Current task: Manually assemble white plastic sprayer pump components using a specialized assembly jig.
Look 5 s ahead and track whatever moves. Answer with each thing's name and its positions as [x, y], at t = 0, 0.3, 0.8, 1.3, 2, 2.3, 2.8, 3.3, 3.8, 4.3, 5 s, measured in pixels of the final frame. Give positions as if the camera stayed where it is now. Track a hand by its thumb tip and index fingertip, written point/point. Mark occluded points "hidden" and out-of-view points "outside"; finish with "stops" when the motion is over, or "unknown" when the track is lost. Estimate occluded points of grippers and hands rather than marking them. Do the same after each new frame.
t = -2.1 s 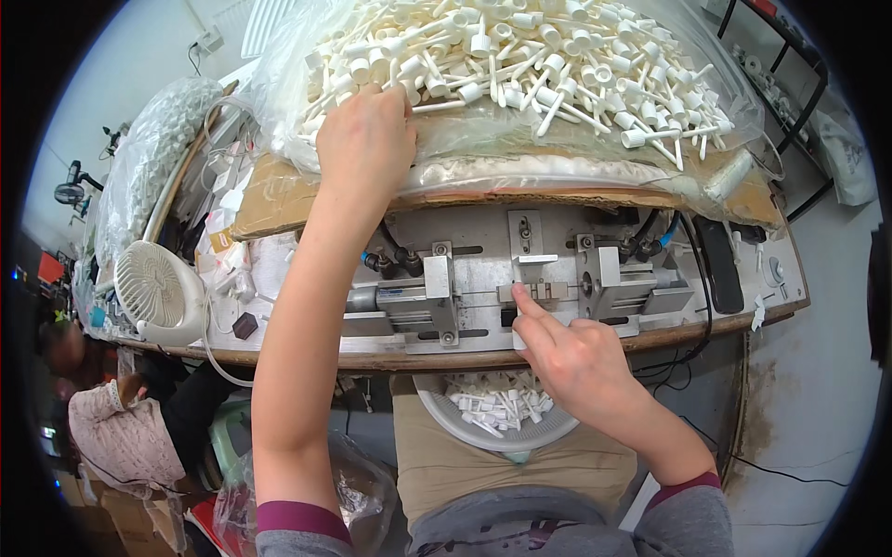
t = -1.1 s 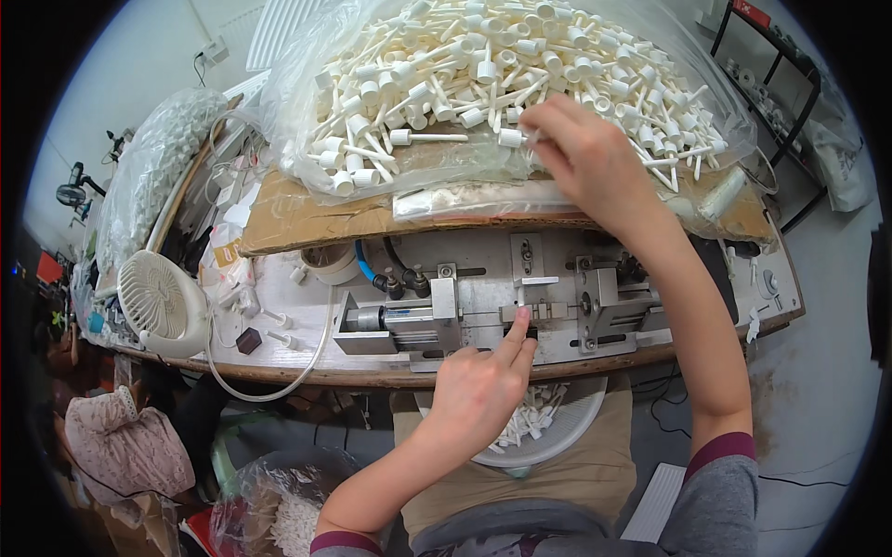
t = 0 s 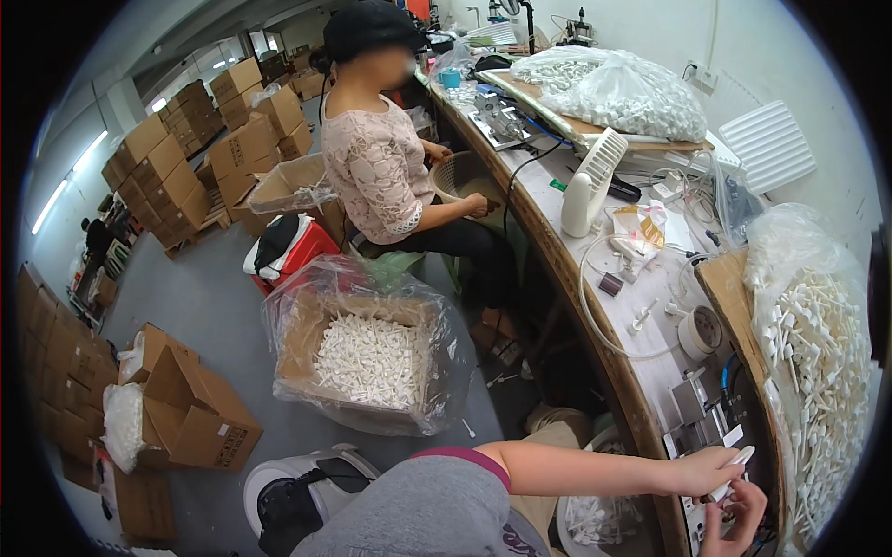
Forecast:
white plastic pump part: [762, 511] [709, 542] [704, 494] [709, 490] [722, 483] [722, 482] [715, 490] [715, 490] hidden hidden hidden
white plastic pump part: [732, 469] [724, 504] [693, 476] [691, 478] [700, 477] [705, 478] [703, 479] [697, 487] [719, 480] [699, 495] hidden
white plastic pump part: hidden hidden [800, 446] [800, 446] [800, 446] [800, 446] [800, 446] [797, 446] [789, 472] [710, 503] [730, 486]
left hand: [740, 470]/[727, 482] [712, 488]/[707, 487] [706, 443]/[679, 491] [700, 433]/[677, 491] [675, 501]/[717, 468] [678, 502]/[708, 477] [674, 498]/[703, 485] [670, 502]/[693, 492] [679, 506]/[697, 498] [789, 439]/[798, 434] [796, 411]/[801, 407]
right hand: [715, 503]/[738, 483] [697, 530]/[716, 520] [677, 511]/[697, 501] [678, 508]/[700, 499] [685, 512]/[695, 510] [686, 513]/[695, 510] [787, 470]/[798, 467] [789, 433]/[795, 447] [767, 487]/[784, 478] [681, 525]/[700, 514] [711, 502]/[729, 497]

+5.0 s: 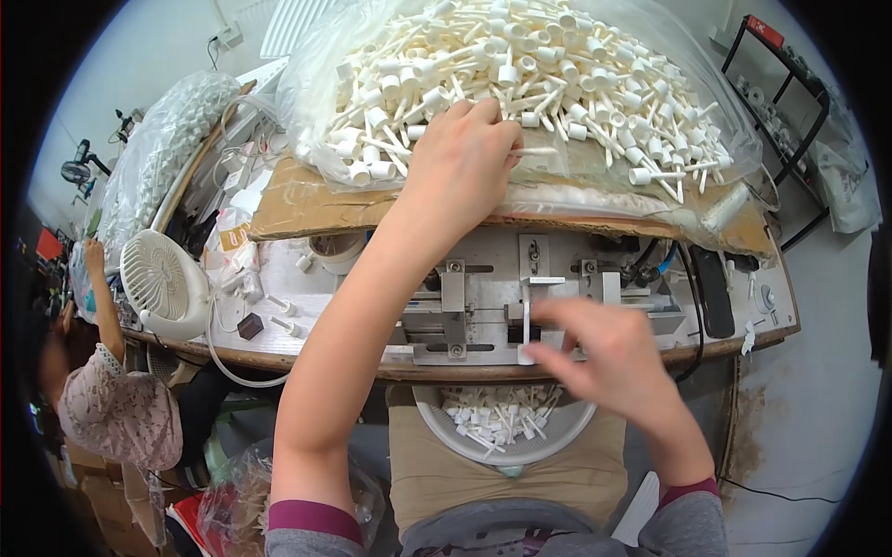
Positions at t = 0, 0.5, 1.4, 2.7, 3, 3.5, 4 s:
white plastic pump part: [530, 150] [416, 258] [523, 318] [528, 310] [527, 303] hidden hidden
white plastic pump part: hidden hidden [521, 150] [656, 316] [632, 329] [574, 312] [527, 319]
left hand: [507, 154]/[509, 141] [428, 280]/[461, 262] [525, 371]/[526, 344] [517, 375]/[529, 348] [521, 373]/[524, 347] [555, 377]/[563, 350] [529, 377]/[529, 355]
right hand: [534, 352]/[547, 321] [401, 100]/[410, 59] [540, 145]/[532, 130] [644, 320]/[614, 336] [647, 329]/[618, 329] [576, 324]/[547, 317] [556, 155]/[556, 139]

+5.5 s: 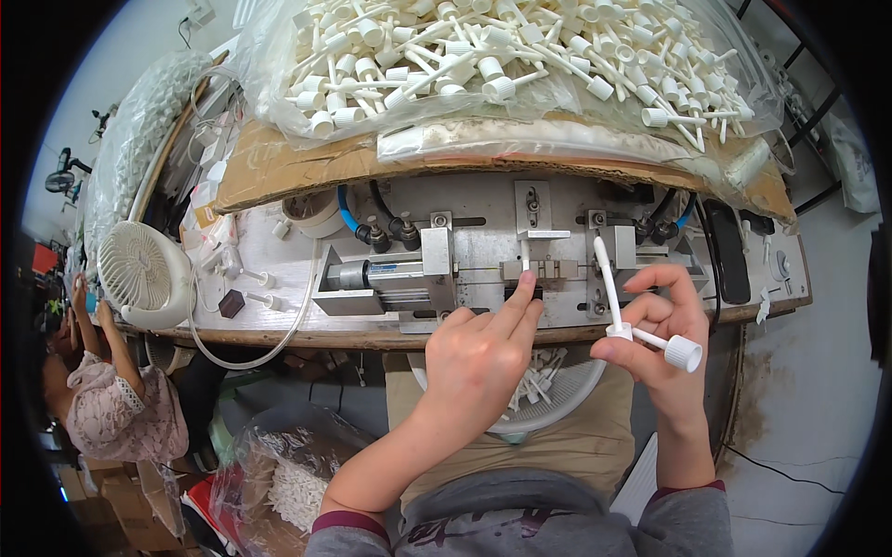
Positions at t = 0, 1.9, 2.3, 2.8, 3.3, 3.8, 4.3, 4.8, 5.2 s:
white plastic pump part: [666, 347] [522, 293] [508, 351] hidden hidden hidden hidden hidden hidden
white plastic pump part: hidden [433, 82] [478, 248] [528, 257] hidden hidden hidden hidden hidden
white plastic pump part: hidden hidden hidden [524, 62] [543, 246] [525, 268] [525, 260] hidden hidden
white plastic pump part: hidden hidden hidden [562, 71] [517, 235] [622, 256] [625, 281] [524, 290] [534, 316]
left hand: [517, 336]/[529, 307] [409, 93]/[402, 77] [502, 292]/[479, 268] [525, 336]/[531, 308] [557, 319]/[553, 277] [527, 345]/[527, 317] [527, 336]/[528, 305] [575, 135]/[574, 98] [519, 303]/[531, 252]
right hand: [592, 347]/[630, 285] [537, 332]/[536, 310] [461, 71]/[459, 44] [547, 73]/[531, 42] [553, 293]/[555, 232] [629, 292]/[636, 253] [604, 340]/[621, 301] [544, 341]/[537, 314] [555, 294]/[562, 259]

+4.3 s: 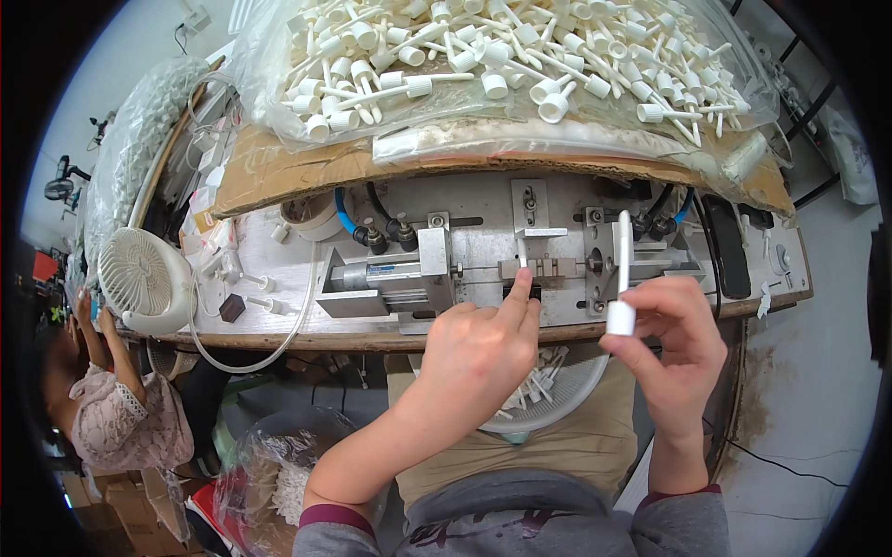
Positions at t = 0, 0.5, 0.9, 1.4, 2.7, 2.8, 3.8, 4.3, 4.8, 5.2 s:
white plastic pump part: [623, 278] [522, 289] [531, 315] hidden hidden hidden hidden hidden hidden hidden
white plastic pump part: hidden hidden [525, 242] [523, 260] [520, 263] [520, 263] hidden hidden hidden hidden
white plastic pump part: hidden hidden hidden [567, 96] [625, 268] [616, 284] [530, 291] hidden hidden hidden
white plastic pump part: hidden hidden hidden hidden hidden hidden [468, 146] [509, 286] [523, 255] [522, 253]
white plastic pump part: hidden hidden hidden hidden hidden hidden hidden hidden [590, 63] [675, 51]
left hand: [527, 335]/[527, 305] [569, 132]/[567, 95] [516, 302]/[527, 251] [519, 334]/[525, 309] [529, 327]/[535, 292] [534, 321]/[539, 284] [464, 165]/[457, 147] [500, 349]/[505, 308] [522, 333]/[527, 309] [534, 333]/[541, 294]
right hand: [604, 338]/[620, 299] [543, 340]/[536, 313] [553, 292]/[559, 258] [578, 104]/[576, 88] [618, 327]/[625, 276] [609, 339]/[620, 290] [545, 275]/[557, 247] [487, 78]/[495, 39] [567, 80]/[571, 72] [648, 40]/[643, 27]

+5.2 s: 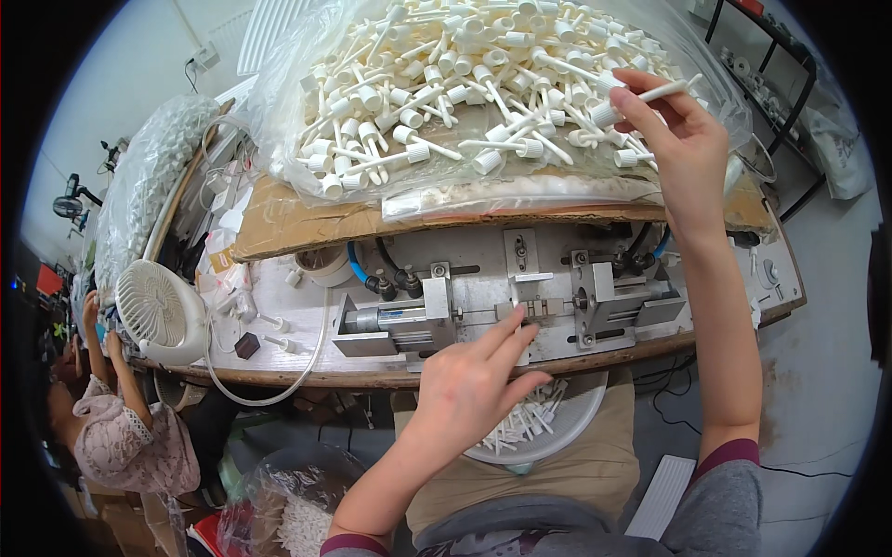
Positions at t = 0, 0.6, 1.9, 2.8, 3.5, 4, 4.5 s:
white plastic pump part: [585, 74] [510, 332] [516, 314] hidden hidden hidden hidden
white plastic pump part: [641, 99] [577, 358] [532, 330] [514, 326] hidden hidden hidden
white plastic pump part: hidden hidden hidden [560, 168] [509, 321] [516, 315] [516, 306]
white plastic pump part: hidden hidden hidden [541, 123] [529, 297] [582, 312] [590, 316]
white plastic pump part: hidden hidden hidden [586, 199] [563, 351] [614, 372] [620, 381]
left hand: [528, 367]/[532, 331] [533, 381]/[524, 334] [532, 384]/[534, 342] [536, 362]/[530, 308] [502, 351]/[488, 303] [509, 371]/[521, 354] [514, 369]/[519, 348]
right hand: [616, 93]/[613, 79] [560, 370]/[544, 343] [535, 278]/[539, 276] [567, 171]/[543, 140] [547, 362]/[532, 344] [577, 348]/[584, 335] [577, 351]/[593, 339]

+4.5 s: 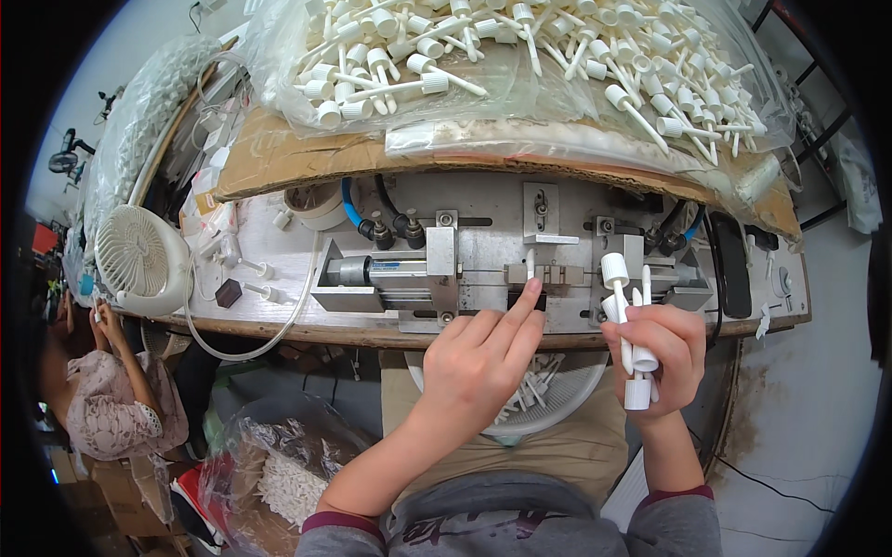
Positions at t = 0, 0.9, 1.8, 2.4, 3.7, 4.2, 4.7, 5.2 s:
white plastic pump part: [619, 295] [606, 305] [530, 272] [530, 293] hidden hidden hidden hidden
white plastic pump part: [641, 345] [621, 331] [660, 339] [583, 352] [530, 301] [531, 267] hidden hidden
white plastic pump part: [640, 373] [616, 378] [676, 376] [606, 412] [690, 323] [624, 318] [530, 293] [538, 303]
white plastic pump part: [410, 85] [410, 85] [410, 85] [410, 85] [410, 85] [410, 85] [467, 134] [540, 210]
left hand: [520, 340]/[528, 318] [548, 371]/[550, 318] [523, 350]/[533, 320] [580, 407]/[587, 350] [527, 360]/[537, 328] [523, 347]/[532, 320] [436, 84]/[396, 81] [516, 280]/[546, 236]
right hand: [594, 332]/[619, 322] [585, 367]/[594, 345] [624, 341]/[662, 298] [580, 389]/[584, 356] [668, 333]/[676, 283] [599, 368]/[634, 320] [548, 346]/[540, 324] [558, 300]/[570, 255]

